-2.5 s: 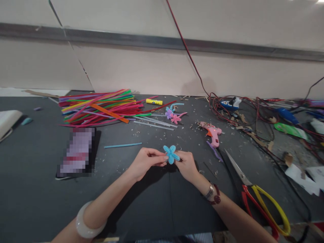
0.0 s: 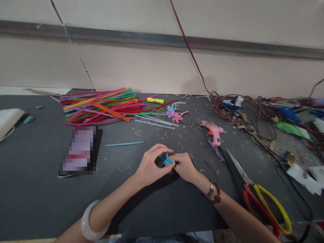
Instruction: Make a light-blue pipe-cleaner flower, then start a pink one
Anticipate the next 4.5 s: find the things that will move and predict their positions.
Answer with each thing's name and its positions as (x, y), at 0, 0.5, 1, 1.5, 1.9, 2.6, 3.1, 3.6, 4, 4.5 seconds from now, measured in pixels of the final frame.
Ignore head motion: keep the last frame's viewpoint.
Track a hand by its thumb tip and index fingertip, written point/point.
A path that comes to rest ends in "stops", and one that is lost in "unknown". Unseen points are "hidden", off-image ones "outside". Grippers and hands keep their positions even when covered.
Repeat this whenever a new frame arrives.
light-blue pipe-cleaner flower: (167, 161) (167, 160) (173, 150) (172, 153) (172, 154) (179, 143) (172, 149) stops
short light-blue pipe cleaner: (125, 144) (125, 144) (125, 144) (125, 144) (125, 144) (145, 142) hidden hidden hidden hidden
left hand: (172, 162)/(175, 154) (170, 160)/(173, 155) (174, 159)/(171, 163) (169, 156)/(171, 160) (169, 155)/(170, 161) (146, 142)/(145, 145) (168, 154)/(167, 155) (167, 152)/(165, 155) (167, 152)/(163, 150) (169, 155)/(167, 152)
right hand: (173, 163)/(169, 169) (170, 162)/(170, 170) (174, 154)/(169, 156) (174, 155)/(174, 163) (173, 156)/(172, 163) (177, 146)/(172, 146) (170, 153)/(165, 153) (170, 155)/(163, 159) (172, 154)/(165, 160) (172, 154)/(166, 158)

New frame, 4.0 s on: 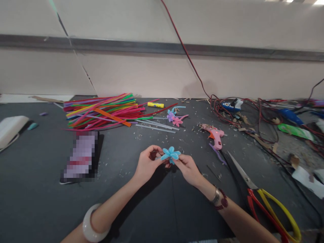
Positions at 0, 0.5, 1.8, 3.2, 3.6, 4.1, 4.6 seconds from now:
light-blue pipe-cleaner flower: (171, 155) (171, 155) (172, 154) (174, 171) (172, 162) (168, 156) (172, 150)
left hand: (168, 157)/(164, 154) (170, 160)/(168, 157) (169, 160)/(170, 159) (173, 169)/(174, 176) (170, 164)/(172, 166) (166, 159)/(167, 161) (168, 158)/(171, 159)
right hand: (173, 159)/(166, 164) (173, 159)/(167, 163) (174, 157)/(174, 159) (171, 172)/(173, 173) (171, 162)/(171, 166) (171, 163)/(168, 163) (174, 155)/(173, 155)

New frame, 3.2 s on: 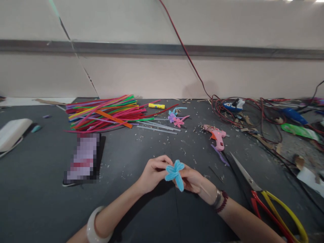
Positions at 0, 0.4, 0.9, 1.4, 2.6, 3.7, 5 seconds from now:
light-blue pipe-cleaner flower: (176, 173) (173, 164) (170, 158) (174, 152) (172, 154) stops
left hand: (175, 171)/(176, 177) (171, 166)/(174, 167) (168, 160)/(169, 162) (169, 160)/(173, 160) stops
right hand: (173, 174)/(174, 174) (173, 164)/(173, 168) (173, 165)/(170, 164) (176, 157)/(175, 157) (174, 159)/(174, 158) (177, 162)/(172, 163) (172, 163)/(171, 159)

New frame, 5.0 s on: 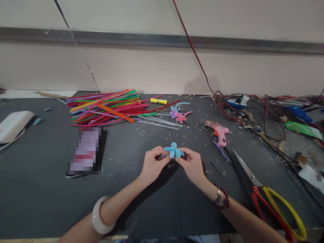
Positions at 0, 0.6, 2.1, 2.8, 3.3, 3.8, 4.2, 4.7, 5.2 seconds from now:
light-blue pipe-cleaner flower: (174, 151) (178, 150) (178, 150) (177, 149) (176, 147) (176, 146) (176, 149) (176, 146) (181, 147)
left hand: (173, 156)/(174, 157) (176, 155)/(178, 163) (176, 159)/(176, 164) (173, 159)/(177, 158) (175, 157)/(176, 163) (175, 156)/(176, 163) (174, 158)/(175, 161) (175, 156)/(178, 161) (176, 159)/(178, 162)
right hand: (174, 157)/(174, 153) (178, 152)/(176, 152) (178, 153)/(175, 156) (175, 155)/(172, 154) (176, 153)/(173, 154) (177, 152)/(173, 154) (175, 154)/(173, 152) (177, 151)/(173, 153) (178, 152)/(176, 154)

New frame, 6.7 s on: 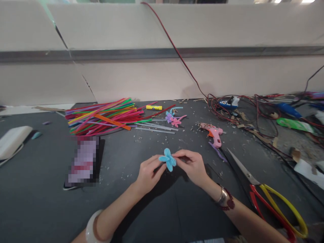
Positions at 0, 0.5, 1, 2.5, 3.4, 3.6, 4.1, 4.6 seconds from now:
left hand: (166, 165)/(172, 163) (169, 168)/(174, 173) (169, 167)/(176, 170) (170, 165)/(176, 165) (167, 164)/(170, 161) (167, 164)/(170, 162) (168, 164)/(170, 161) (168, 163)/(172, 159)
right hand: (174, 159)/(173, 157) (178, 165)/(171, 167) (176, 159)/(175, 161) (176, 160)/(174, 160) (175, 165)/(174, 167) (175, 164)/(174, 171) (174, 163)/(175, 170) (174, 164)/(174, 167)

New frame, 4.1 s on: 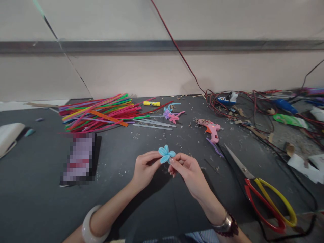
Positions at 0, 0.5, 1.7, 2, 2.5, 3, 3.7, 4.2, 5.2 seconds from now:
light-blue pipe-cleaner flower: (167, 154) (167, 153) (167, 153) (163, 156) (163, 156) (163, 157) (165, 161) (167, 167) (168, 173)
left hand: (165, 160)/(167, 157) (165, 159)/(170, 155) (162, 155)/(164, 147) (165, 155)/(168, 156) (165, 155)/(168, 156) (166, 157)/(167, 155) (168, 160)/(168, 163) (170, 166)/(171, 169) (172, 175)/(174, 175)
right hand: (171, 159)/(172, 166) (171, 159)/(171, 163) (172, 153)/(171, 152) (167, 158)/(166, 159) (169, 157)/(168, 160) (169, 158)/(169, 162) (171, 157)/(172, 164) (169, 157)/(174, 165) (169, 165)/(173, 173)

